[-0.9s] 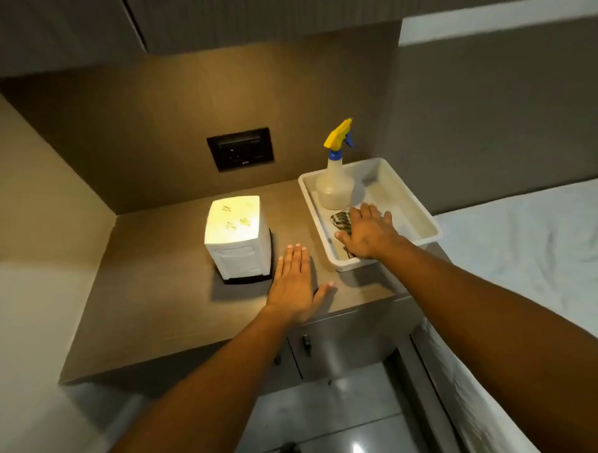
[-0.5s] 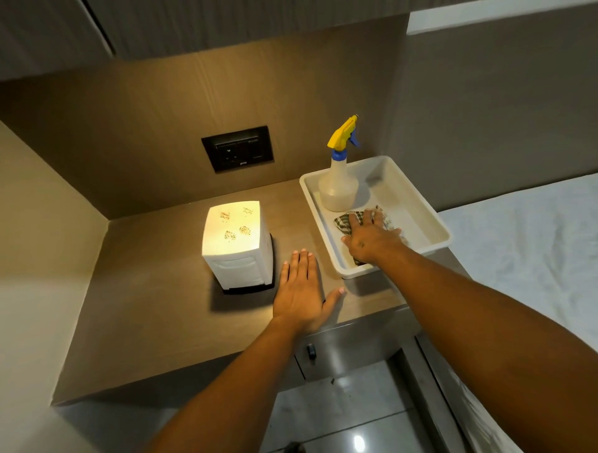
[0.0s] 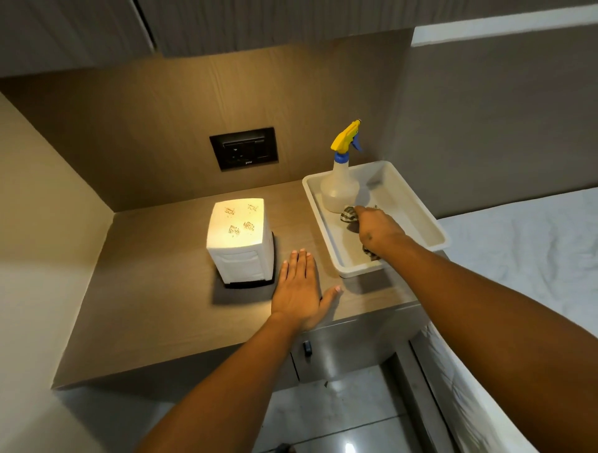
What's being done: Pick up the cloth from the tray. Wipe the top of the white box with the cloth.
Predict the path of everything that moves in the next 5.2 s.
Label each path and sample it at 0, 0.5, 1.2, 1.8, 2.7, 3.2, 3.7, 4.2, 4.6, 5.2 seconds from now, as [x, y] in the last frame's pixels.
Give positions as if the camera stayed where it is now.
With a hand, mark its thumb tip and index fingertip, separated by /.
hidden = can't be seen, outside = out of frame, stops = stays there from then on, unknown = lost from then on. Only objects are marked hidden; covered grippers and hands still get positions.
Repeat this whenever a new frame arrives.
checkered cloth: [361, 227] [310, 206] [221, 205] [213, 212] [214, 211] [213, 225] [219, 206] [208, 215] [219, 205] [232, 200]
left hand: [337, 283]/[307, 251] [290, 326]/[271, 281] [244, 269]/[213, 196] [243, 265]/[229, 207] [248, 262]/[229, 208] [249, 261]/[228, 208] [249, 261]/[229, 213] [248, 260]/[236, 219] [252, 261]/[230, 213] [252, 261]/[229, 207]
right hand: [353, 221]/[357, 226] [326, 205]/[305, 172] [234, 211]/[236, 194] [235, 221]/[227, 204] [234, 215]/[226, 200] [228, 237]/[215, 219] [216, 199]/[219, 189] [212, 225]/[211, 208] [214, 207]/[221, 196] [227, 196]/[241, 192]

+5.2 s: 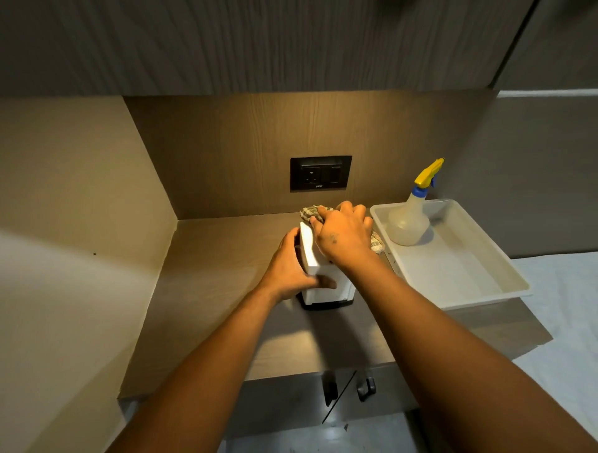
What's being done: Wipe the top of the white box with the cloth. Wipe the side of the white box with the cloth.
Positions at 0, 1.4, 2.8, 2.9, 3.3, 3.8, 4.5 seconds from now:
checkered cloth: [335, 222] [356, 251] [336, 267] [338, 263] [334, 277] [334, 277] [333, 272]
left hand: [339, 285]/[309, 228] [339, 286]/[304, 229] [329, 304]/[344, 224] [326, 305]/[345, 221] [342, 250]/[340, 219] [334, 241]/[335, 217] [334, 241]/[334, 217]
right hand: [315, 217]/[323, 214] [358, 218]/[353, 221] [350, 254]/[355, 249] [352, 249]/[357, 245] [344, 268]/[347, 257] [345, 266]/[340, 259] [347, 258]/[336, 254]

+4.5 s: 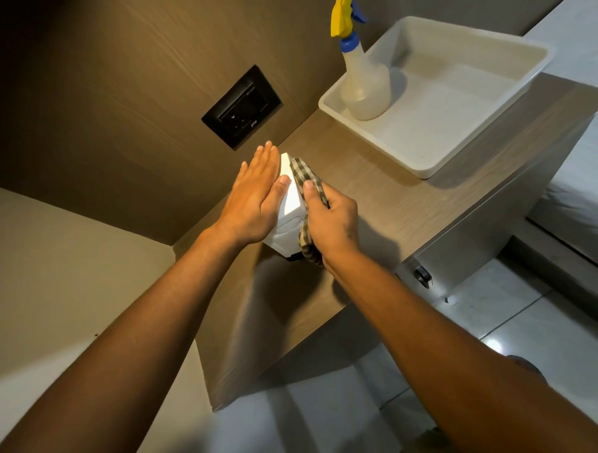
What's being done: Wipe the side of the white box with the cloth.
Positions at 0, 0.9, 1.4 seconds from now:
checkered cloth: [307, 204] [315, 192] [321, 201]
right hand: [308, 182]/[299, 183] [312, 168]/[304, 183] [320, 167]/[310, 177]

